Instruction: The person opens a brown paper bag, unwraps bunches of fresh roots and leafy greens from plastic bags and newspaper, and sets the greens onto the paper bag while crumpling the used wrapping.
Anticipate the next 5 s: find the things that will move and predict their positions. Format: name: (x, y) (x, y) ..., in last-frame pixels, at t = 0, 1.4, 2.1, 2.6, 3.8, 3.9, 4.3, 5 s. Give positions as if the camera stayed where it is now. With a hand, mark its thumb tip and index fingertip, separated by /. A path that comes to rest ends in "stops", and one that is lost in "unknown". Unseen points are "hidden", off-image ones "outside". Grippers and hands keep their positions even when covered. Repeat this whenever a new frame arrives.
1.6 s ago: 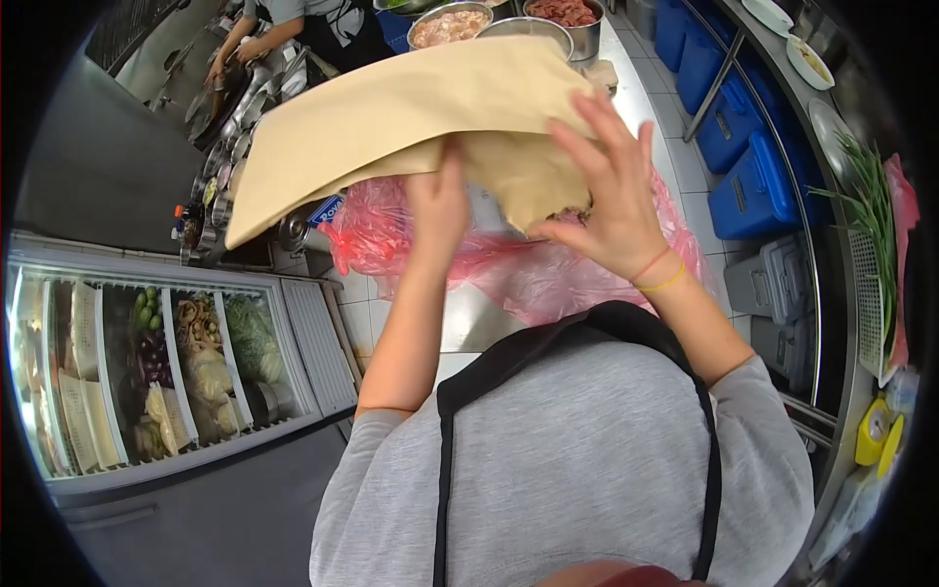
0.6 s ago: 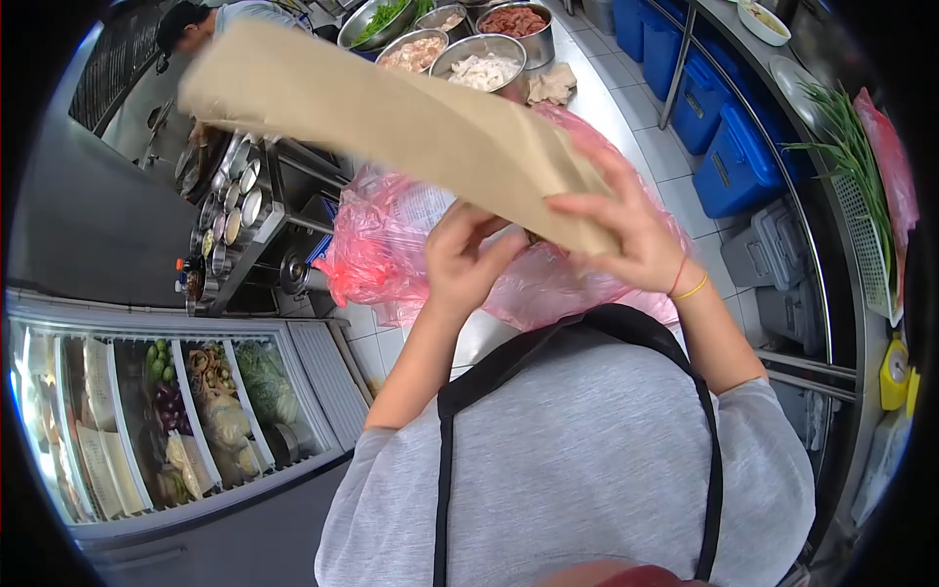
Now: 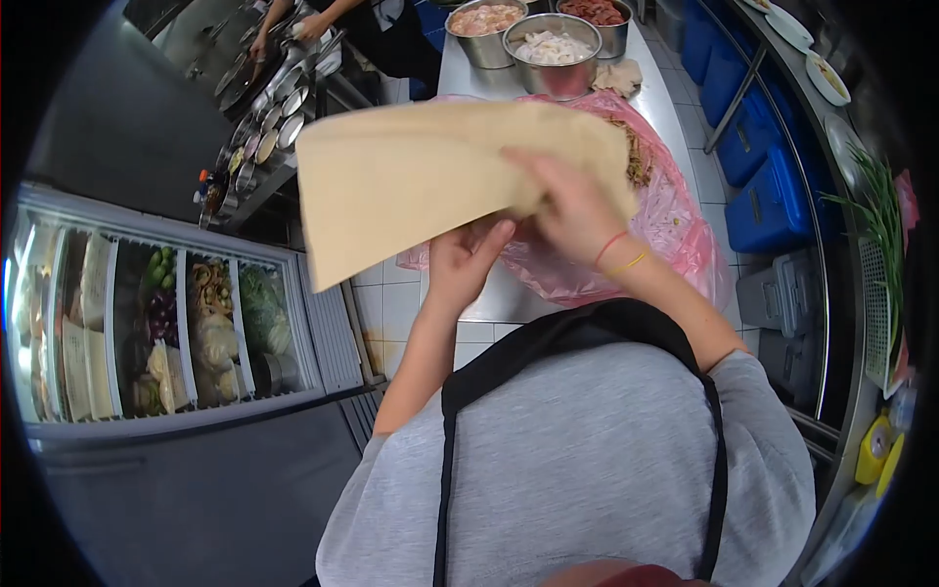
brown paper bag: (455, 176) (756, 69) (833, 182) (749, 123) (618, 106) (617, 108) (612, 120) (626, 109)
newspaper wrapping: hidden (524, 188) (519, 205) (521, 211) (532, 228) (534, 231) (529, 233) (522, 227)
bunch of leafy greens: hidden hidden hidden hidden (591, 240) (592, 239) (581, 240) (571, 233)
left hand: (501, 218)/(491, 188) (544, 146)/(512, 142) (546, 173)/(515, 145) (537, 204)/(529, 161) (566, 222)/(564, 191) (567, 222)/(566, 190) (554, 221)/(552, 188) (540, 216)/(541, 189)
right hand: (528, 208)/(514, 149) (779, 121)/(791, 110) (818, 237)/(841, 228) (774, 183)/(785, 169) (609, 182)/(579, 171) (602, 185)/(575, 174) (590, 196)/(581, 194) (612, 181)/(587, 170)

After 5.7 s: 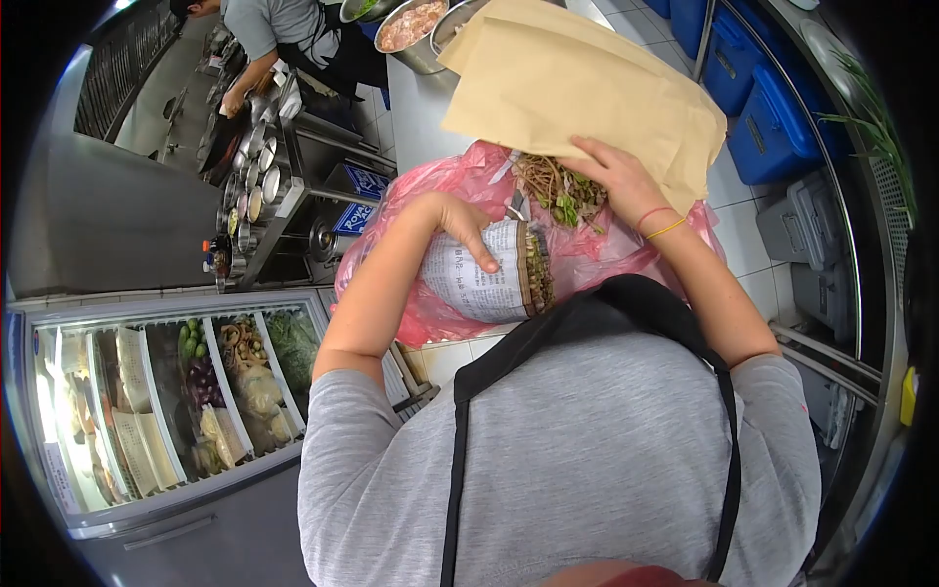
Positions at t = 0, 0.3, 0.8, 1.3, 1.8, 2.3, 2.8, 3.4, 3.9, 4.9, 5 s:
brown paper bag: (587, 94) (590, 95) (597, 97) (609, 99) (611, 97) (618, 97) (604, 84) outside (479, 43) stops
newspaper wrapping: (481, 271) (482, 275) (458, 238) (393, 178) (319, 123) (265, 153) (280, 258) (343, 316) (324, 316) (320, 337) (331, 335)
bunch of leafy greens: (537, 269) (537, 271) (488, 183) (371, 92) hidden hidden hidden hidden hidden hidden hidden
pink plastic bag: (569, 257) (569, 257) (512, 296) (490, 256) (485, 217) (481, 224) (481, 224) (481, 224) (481, 224) (468, 224) (510, 187)
left hand: (486, 277)/(500, 255) (489, 276)/(506, 258) (416, 219)/(456, 168) (297, 180)/(330, 119) (228, 140)/(273, 96) (154, 241)/(177, 182) (189, 363)/(193, 303) (262, 398)/(265, 352) (272, 424)/(271, 383) (282, 436)/(283, 400) (282, 427)/(284, 391)
right hand: (596, 173)/(566, 157) (596, 182)/(566, 167) (598, 191)/(568, 175) (597, 196)/(568, 181) (597, 194)/(570, 178) (601, 196)/(571, 182) (620, 176)/(576, 160) (483, 36)/(411, 41) (459, 151)/(445, 132) (432, 194)/(428, 181) (484, 138)/(478, 113)

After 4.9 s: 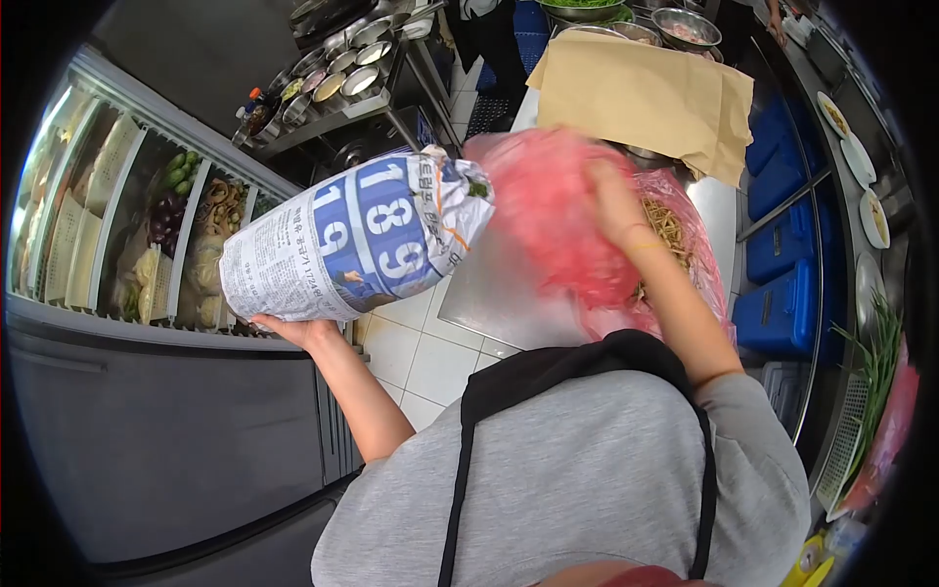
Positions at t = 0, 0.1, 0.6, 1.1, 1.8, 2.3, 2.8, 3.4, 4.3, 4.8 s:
newspaper wrapping: (357, 239) (371, 245) (513, 255) (543, 247) stops
pink plastic bag: (580, 227) (630, 222) (677, 250) (675, 255) (669, 260) (665, 209) (656, 228) (737, 385) outside hidden
left hand: (250, 320)/(267, 281) (258, 310)/(277, 272) (431, 194)/(468, 193) (513, 160)/(493, 181) (644, 288)/(684, 273) (642, 181)/(631, 175) (650, 226)/(649, 205) (741, 401)/(769, 405) (725, 490)/(730, 483) (691, 485)/(693, 476)
right hand: (586, 185)/(584, 172) (657, 177)/(656, 156) (704, 242)/(695, 237) (705, 240)/(696, 235) (698, 241)/(687, 234) (717, 295)/(738, 254) (667, 233)/(671, 218) (727, 382)/(757, 360) (730, 582)/(730, 579) (724, 565)/(719, 569)

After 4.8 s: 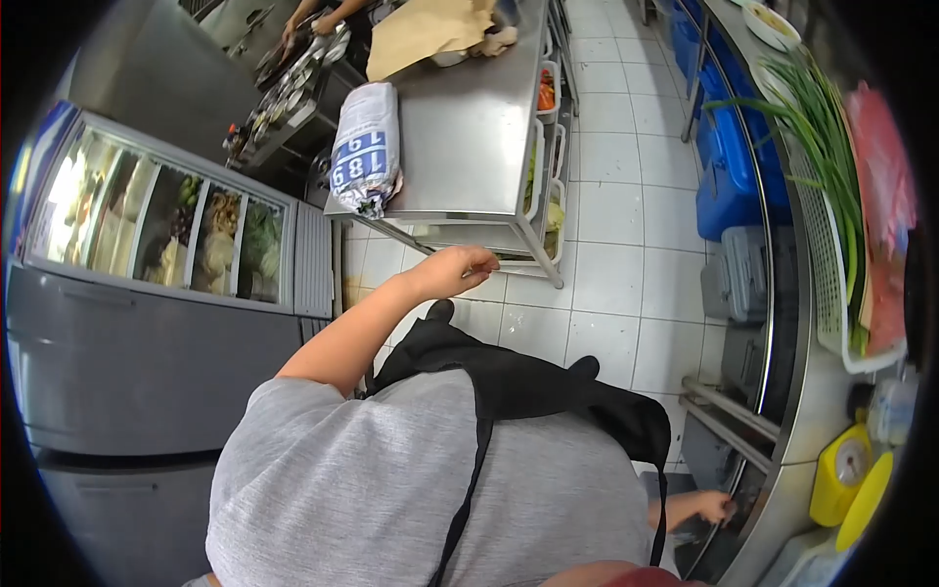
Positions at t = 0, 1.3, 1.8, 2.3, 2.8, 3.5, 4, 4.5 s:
brown paper bag: (428, 32) (428, 32) (428, 32) (428, 32) (408, 20) (355, 15) (436, 40) (477, 84)
beige cloth rag: (499, 40) hidden (512, 174) (453, 42) stops
left hand: (485, 277)/(491, 270) (306, 216)/(308, 212) (321, 175)/(323, 172) (317, 178)/(315, 173) (324, 140)/(301, 124) (279, 31)/(246, 37) (359, 47)/(364, 46) (317, 134)/(318, 131)
right hand: (729, 496)/(725, 502) (504, 42)/(513, 39) (567, 178)/(560, 178) (508, 28)/(511, 20) outside outside (494, 9)/(521, 13) (534, 105)/(543, 103)

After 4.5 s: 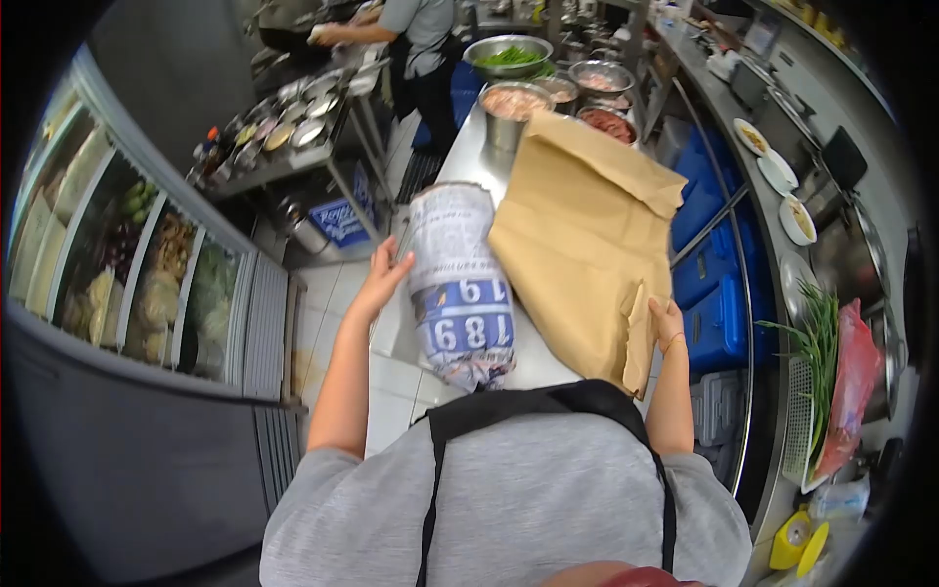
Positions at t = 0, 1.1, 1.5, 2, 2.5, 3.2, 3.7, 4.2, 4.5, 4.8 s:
brown paper bag: (590, 242) (574, 250) (574, 251) (511, 263) (510, 276) (475, 232) stops
newspaper wrapping: (461, 283) (455, 280) (435, 287) (293, 265) (390, 211) (483, 299) (494, 299) (491, 298) stops
left hand: (415, 251)/(394, 232) (431, 247)/(441, 253) (386, 263)/(405, 263) (225, 264)/(260, 236) (320, 185)/(348, 170) (476, 284)/(498, 269) (486, 280)/(519, 263) (476, 262)/(490, 215) (398, 300)/(387, 249) (410, 286)/(391, 263)
right hand: (650, 299)/(651, 293) (625, 325)/(633, 312) (625, 321)/(638, 304) (582, 290)/(578, 273) (542, 319)/(564, 274) (545, 351)/(576, 291) (564, 334)/(577, 287) (576, 326)/(581, 288) (599, 328)/(604, 309) (562, 328)/(585, 299)

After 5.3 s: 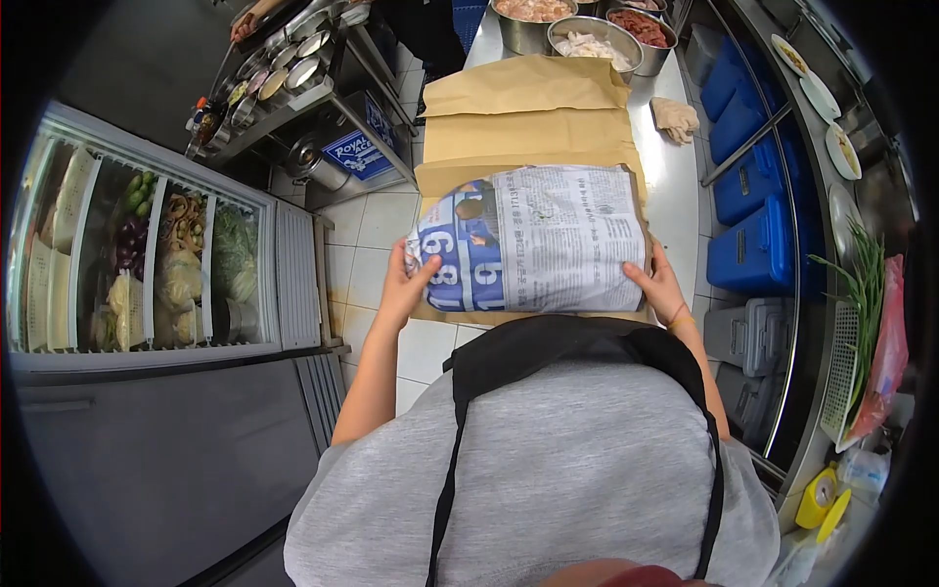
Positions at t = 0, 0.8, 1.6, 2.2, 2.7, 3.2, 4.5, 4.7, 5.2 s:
brown paper bag: (528, 147) (528, 147) (528, 147) (528, 147) (528, 147) (528, 147) (543, 131) (548, 160) (548, 160)
newspaper wrapping: (528, 242) (534, 240) (546, 283) (531, 317) (534, 306) (556, 293) (553, 305) (526, 310) (531, 281)
left hand: (438, 258)/(414, 232) (462, 218)/(425, 173) (486, 327)/(493, 292) (476, 333)/(488, 315) (491, 325)/(498, 300) (487, 312)/(493, 291) (488, 312)/(498, 294) (483, 309)/(496, 290) (497, 262)/(497, 245)
right hand: (626, 265)/(639, 230) (629, 230)/(634, 219) (645, 261)/(631, 228) (624, 322)/(620, 298) (630, 306)/(617, 281) (655, 269)/(646, 212) (632, 100)/(633, 50) (579, 344)/(566, 289) (594, 282)/(591, 244)

